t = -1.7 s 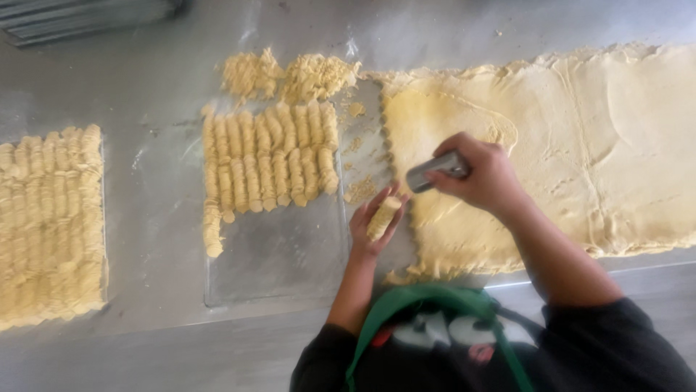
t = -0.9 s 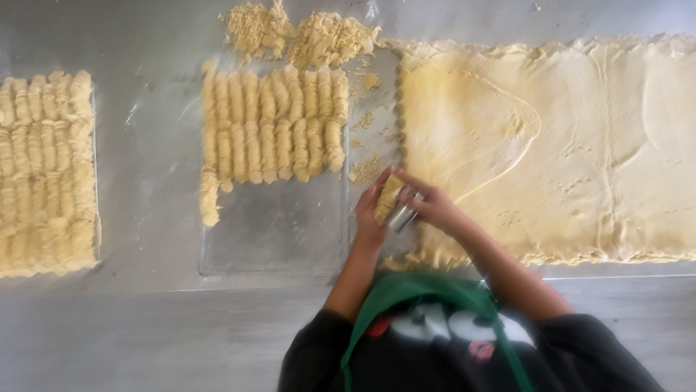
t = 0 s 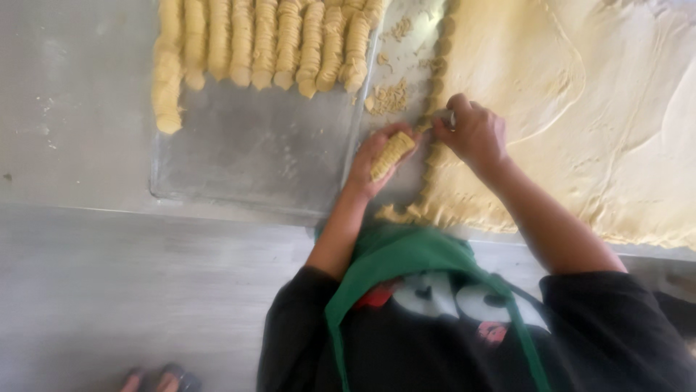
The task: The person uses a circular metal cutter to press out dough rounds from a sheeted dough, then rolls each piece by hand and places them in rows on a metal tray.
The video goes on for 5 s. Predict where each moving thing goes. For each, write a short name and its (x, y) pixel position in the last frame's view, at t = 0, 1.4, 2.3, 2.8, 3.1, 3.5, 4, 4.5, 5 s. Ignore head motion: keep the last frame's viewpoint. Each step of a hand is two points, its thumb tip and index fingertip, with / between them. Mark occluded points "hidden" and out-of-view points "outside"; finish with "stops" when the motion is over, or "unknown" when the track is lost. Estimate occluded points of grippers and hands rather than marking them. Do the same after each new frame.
cylindrical metal dough cutter: (444, 120) (447, 108) (396, 171) (395, 177) (494, 151) (460, 119) (442, 123) (429, 130) (449, 126)
stack of dough rounds: (391, 156) (409, 150) (379, 168) (268, 128) (248, 104) (179, 165) stops
left hand: (381, 136)/(402, 125) (355, 110)/(407, 95) (348, 149)/(381, 135) (273, 129)/(260, 103) (293, 101)/(275, 72) (382, 151)/(390, 142) (403, 153)/(399, 156) (421, 156)/(421, 141) (417, 115)/(441, 114)
right hand: (437, 118)/(452, 112) (439, 105)/(455, 82) (405, 151)/(393, 135) (404, 159)/(392, 140) (495, 146)/(492, 137) (459, 117)/(476, 106) (437, 126)/(450, 114) (424, 137)/(432, 120) (446, 125)/(462, 109)

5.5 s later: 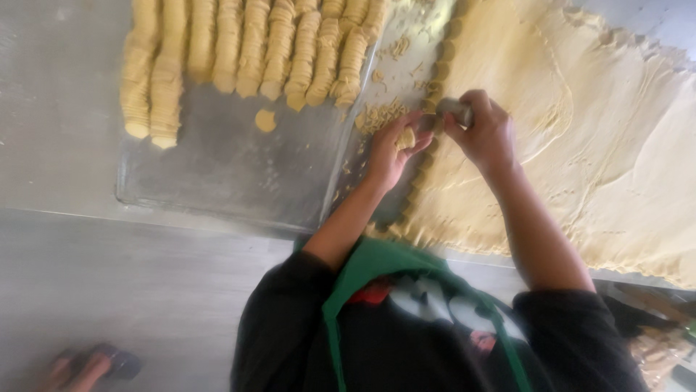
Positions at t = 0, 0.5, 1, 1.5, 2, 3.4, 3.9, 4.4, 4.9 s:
cylindrical metal dough cutter: (455, 112) (444, 104) (490, 106) (481, 105) (504, 87) (447, 102) (488, 105) (432, 147) (398, 155)
stack of dough rounds: (406, 138) (421, 155) (421, 150) (416, 144) (419, 130) (428, 155) (434, 140) (401, 133) (346, 133)
left hand: (400, 121)/(416, 113) (424, 131)/(430, 112) (435, 130)/(446, 117) (421, 129)/(433, 110) (440, 132)/(439, 110) (422, 119)/(431, 119) (442, 117)/(464, 95) (386, 106)/(417, 93) (319, 110)/(355, 99)
right hand: (448, 115)/(465, 103) (438, 110)/(446, 80) (494, 95)/(499, 94) (477, 106)/(498, 93) (500, 86)/(518, 75) (441, 108)/(455, 90) (496, 99)/(514, 84) (435, 132)/(430, 108) (399, 143)/(394, 116)

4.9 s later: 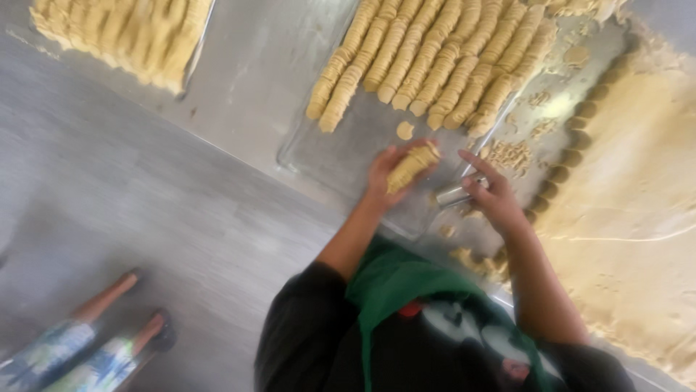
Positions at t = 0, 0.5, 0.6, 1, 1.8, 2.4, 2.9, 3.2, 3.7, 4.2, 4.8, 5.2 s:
cylindrical metal dough cutter: (460, 193) (573, 197) (579, 199) (591, 129) (556, 135) (552, 132) (580, 147) (583, 132) (565, 121) (595, 138) (592, 120) (569, 110)
stack of dough rounds: (412, 166) (353, 106) (304, 161) stops
stack of dough rounds: hidden hidden hidden hidden (542, 108) (532, 133) (525, 151) (511, 154) (522, 171) (542, 171) (516, 151) (517, 158)
left hand: (391, 143)/(425, 137) (383, 121)/(376, 90) (398, 131)/(412, 116) (452, 150)/(458, 138) (549, 116)/(550, 109) (524, 159)/(521, 126) (526, 125)/(542, 132) (514, 137)/(531, 133) (527, 138)/(545, 133) (559, 157)/(570, 143) (520, 145)/(536, 125) (518, 138)/(551, 122)
right hand: (462, 182)/(461, 156) (590, 194)/(580, 183) (576, 203)/(605, 190) (586, 132)/(611, 123) (553, 134)/(567, 129) (554, 127)/(559, 129) (580, 134)/(611, 126) (578, 128)/(602, 120) (552, 131)/(585, 108) (630, 116)/(606, 123) (586, 118)/(613, 109) (566, 95)/(583, 99)

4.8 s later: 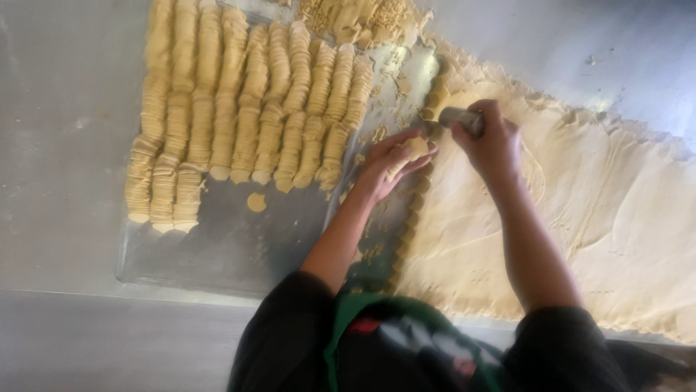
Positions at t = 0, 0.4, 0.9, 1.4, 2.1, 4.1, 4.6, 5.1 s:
cylindrical metal dough cutter: (461, 120) (445, 115) (442, 124) (472, 148) (407, 207) (499, 318) stops
stack of dough rounds: (408, 155) (407, 160) (420, 165) (421, 170) (345, 184) (261, 140) stops
left hand: (410, 149)/(421, 130) (404, 142)/(429, 125) (414, 135)/(425, 121) (405, 138)/(446, 135) (331, 167)/(351, 154) unknown
right hand: (457, 118)/(473, 108) (440, 103)/(453, 104) (442, 123)/(452, 124) (474, 143)/(489, 132) (416, 193)/(405, 175) (518, 330)/(502, 322) (517, 325)/(500, 316) (518, 330)/(504, 318)

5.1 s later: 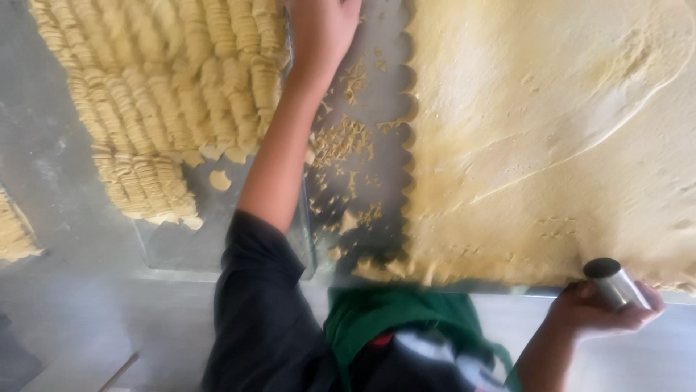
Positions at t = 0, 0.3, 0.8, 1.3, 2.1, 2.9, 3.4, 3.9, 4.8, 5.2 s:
cylindrical metal dough cutter: (614, 285) (616, 274) (617, 208) (463, 228) (594, 89) outside outside (305, 93) (393, 22) (378, 64)
stack of dough rounds: hidden hidden hidden hidden hidden hidden hidden hidden (350, 142) (384, 118)
left hand: outside/(346, 3) (328, 47)/(321, 51) (141, 305)/(136, 312) (176, 389)/(164, 390) (198, 345)/(167, 342) (376, 196)/(375, 174) (367, 43)/(402, 23) (295, 12)/outside (329, 104)/(363, 94) (373, 85)/(381, 25)
right hand: (647, 314)/(632, 286) (658, 298)/(632, 278) (618, 230)/(641, 209) (467, 229)/(468, 235) (682, 80)/(569, 109) outside outside (291, 98)/(340, 72) (373, 29)/outside (362, 53)/(351, 4)

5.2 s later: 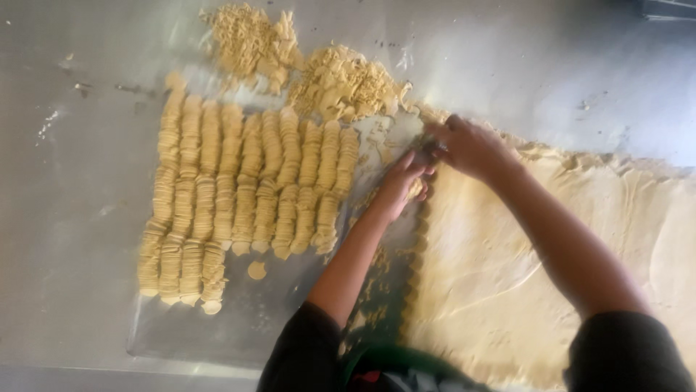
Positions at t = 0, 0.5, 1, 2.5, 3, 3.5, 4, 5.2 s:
cylindrical metal dough cutter: (434, 149) (458, 126) (451, 120) (446, 145) (457, 223) (419, 281) (423, 306) (425, 214)
stack of dough rounds: (415, 188) (401, 169) (402, 164) (384, 205) (393, 245) (398, 258) (336, 268) (252, 199)
left hand: (423, 163)/(422, 149) (411, 149)/(425, 141) (399, 148)/(409, 135) (389, 186)/(399, 174) (380, 232)/(394, 217) (395, 251)/(398, 234) (313, 249)/(338, 241) (259, 197)/(256, 188)
right hand: (429, 143)/(432, 126) (456, 119)/(462, 118) (445, 116)/(464, 110) (444, 153)/(448, 144) (447, 216)/(438, 188) (422, 268)/(416, 241) (444, 280)/(417, 281) (421, 194)/(400, 202)

